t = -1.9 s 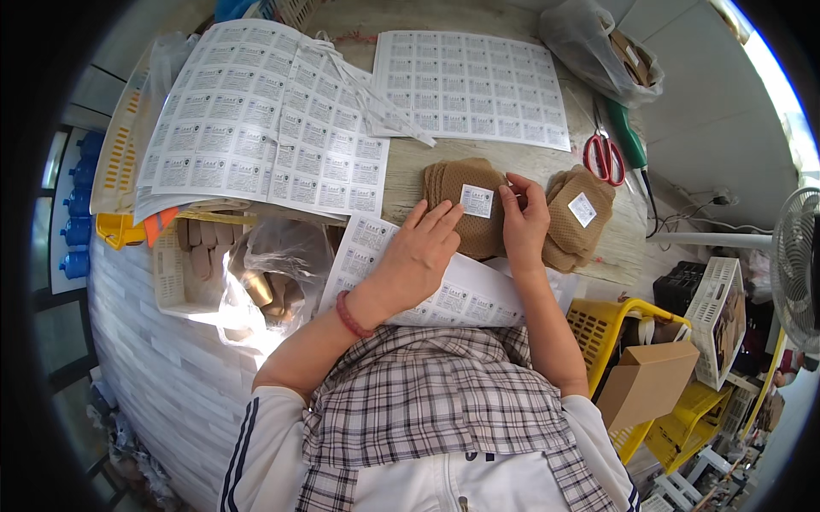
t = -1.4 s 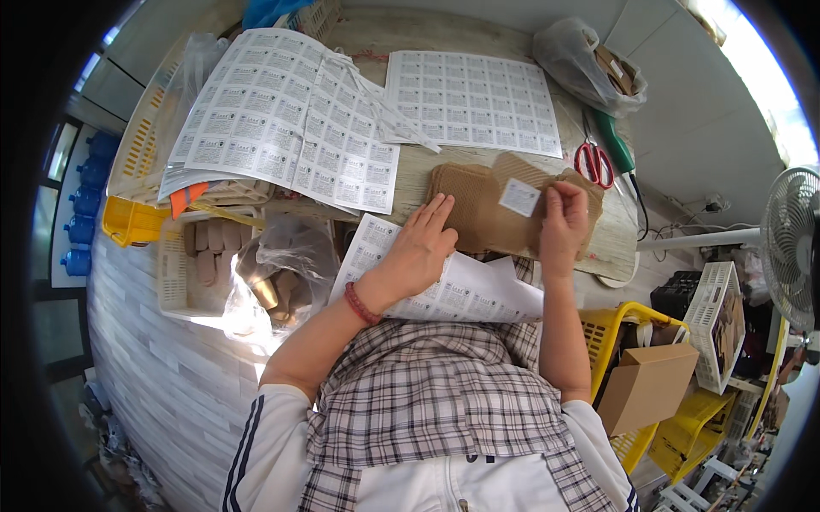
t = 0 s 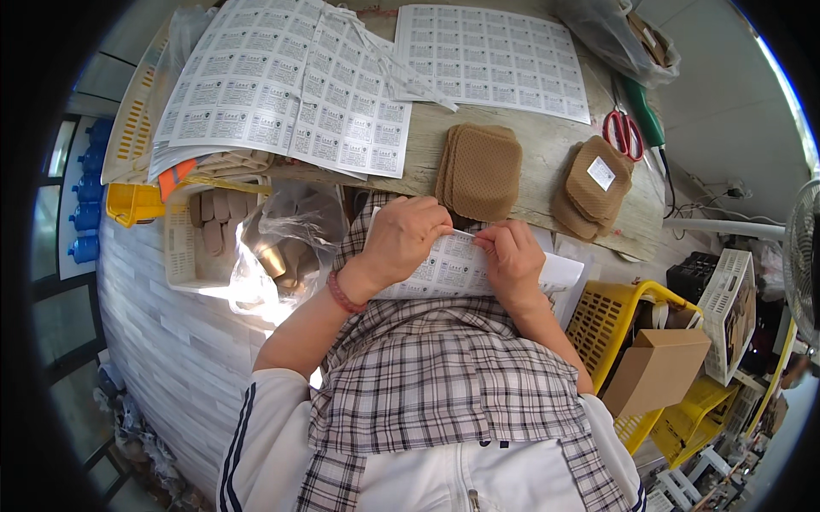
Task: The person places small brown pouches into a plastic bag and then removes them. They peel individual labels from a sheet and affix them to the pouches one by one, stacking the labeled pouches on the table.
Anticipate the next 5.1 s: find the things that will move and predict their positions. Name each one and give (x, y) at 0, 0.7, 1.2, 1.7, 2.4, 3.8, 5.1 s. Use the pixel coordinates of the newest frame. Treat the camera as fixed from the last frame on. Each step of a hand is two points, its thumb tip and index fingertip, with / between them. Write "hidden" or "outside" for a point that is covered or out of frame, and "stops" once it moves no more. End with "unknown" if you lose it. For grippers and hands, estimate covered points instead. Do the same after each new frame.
white printed label sheet: (459, 266) (459, 263) (458, 262) (459, 256) (460, 249) (461, 257) (451, 267)
brown mesh pouch: (486, 170) (486, 170) (486, 170) (486, 170) (486, 170) (494, 175) (591, 162)
small white label: hidden hidden (480, 240) (511, 185) (492, 172) (495, 171) (591, 158)
left hand: (449, 230)/(443, 228) (446, 222)/(437, 222) (440, 224)/(434, 223) (448, 214)/(446, 211) (454, 208)/(457, 203) (456, 215)/(453, 213) (431, 228)/(423, 226)
right hand: (481, 239)/(484, 234) (483, 241)/(481, 226) (477, 241)/(479, 235) (529, 183)/(529, 186) (508, 163)/(508, 165) (531, 166)/(537, 165) (459, 242)/(462, 230)

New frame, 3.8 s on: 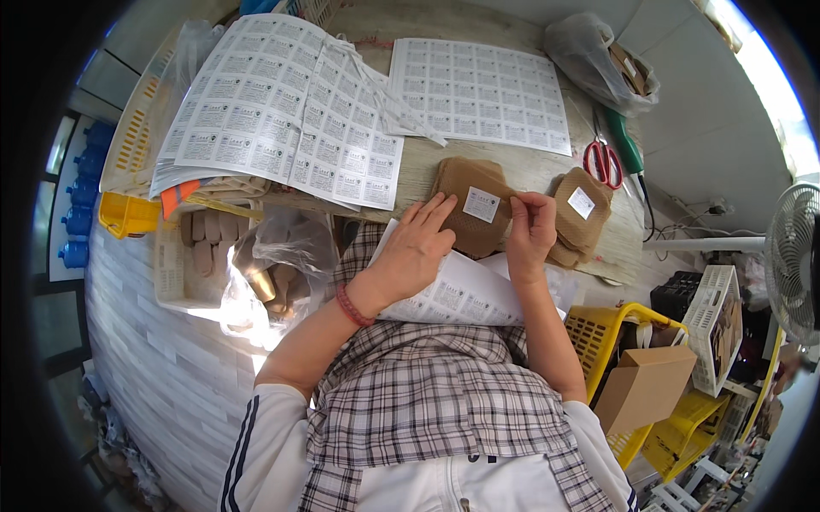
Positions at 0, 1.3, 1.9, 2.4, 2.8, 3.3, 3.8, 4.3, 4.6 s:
brown mesh pouch: (479, 207) (572, 193) stops
small white label: (480, 204) (573, 189) stops
small white label: hidden hidden hidden hidden (446, 274) (481, 201) (473, 200) stops
left hand: (443, 246)/(441, 244) (420, 258)/(412, 256) (430, 267)/(430, 262) (422, 260)/(420, 259) (405, 260)/(402, 267) (437, 241)/(428, 239) stops
right hand: (514, 199)/(520, 197) (447, 272)/(449, 260) (449, 269)/(455, 266) (450, 276)/(445, 263) (442, 278)/(446, 272) (496, 198)/(494, 199) (487, 195)/(487, 197) (484, 197)/(487, 196) (480, 201)/(489, 181)

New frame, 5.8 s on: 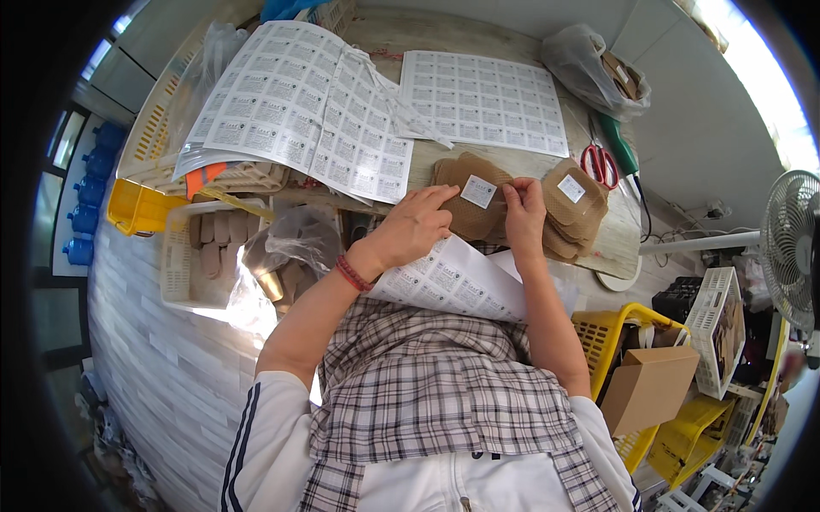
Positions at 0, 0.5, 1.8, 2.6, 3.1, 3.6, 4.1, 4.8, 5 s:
white printed label sheet: (448, 274) (451, 278) (439, 290) (447, 278) (443, 273) (445, 272) (444, 276) stops
brown mesh pouch: (477, 196) (560, 191) stops
small white label: (478, 192) (563, 187) stops
small white label: hidden hidden (424, 261) (480, 203) (467, 200) stops
left hand: (447, 233)/(442, 227) (441, 233)/(434, 231) (413, 249)/(407, 258) (428, 239)/(429, 235) (431, 234)/(437, 229) (430, 232)/(434, 230) (431, 237)/(434, 236) stops
right hand: (505, 186)/(510, 186) (573, 187)/(589, 174) (426, 264)/(427, 258) (493, 198)/(494, 200) (480, 193)/(482, 193) (480, 193)/(483, 193) (476, 196)/(481, 188) (484, 186)/(490, 180) (491, 186)/(496, 179)

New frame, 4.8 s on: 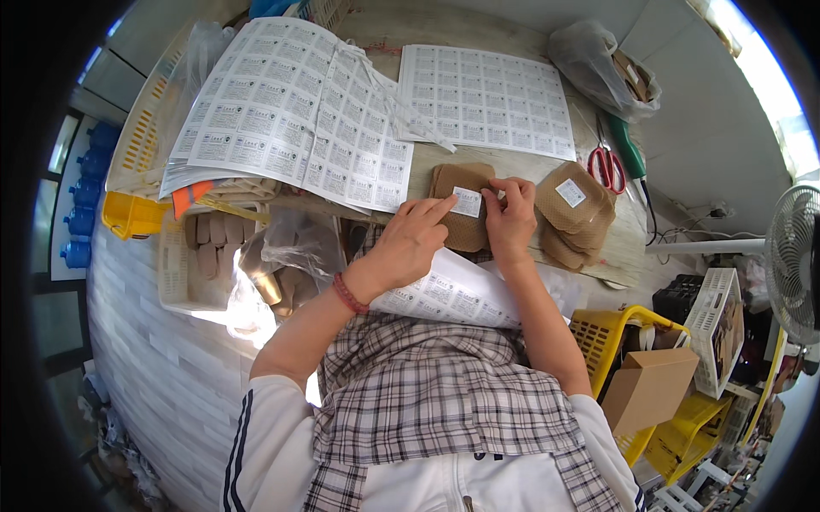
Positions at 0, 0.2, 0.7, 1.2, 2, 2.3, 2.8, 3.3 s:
white printed label sheet: (448, 288) (451, 287) (459, 289) (428, 293) (410, 287) (411, 292) (414, 306) (413, 308)
brown mesh pouch: (465, 206) (467, 208) (563, 200) stops
small white label: (466, 202) (471, 202) (569, 197) stops
left hand: (438, 242)/(430, 242) (438, 242)/(431, 242) (427, 246)/(424, 246) (331, 273)/(330, 275) (300, 299)/(284, 286) (315, 308)/(312, 290) (312, 319)/(307, 292) (328, 302)/(331, 292)
right hand: (488, 191)/(495, 184) (495, 191)/(501, 184) (572, 209)/(582, 190) (513, 295)/(531, 266) (509, 297)/(516, 272) (513, 302)/(517, 275) (511, 321)/(516, 293) (499, 310)/(504, 307)

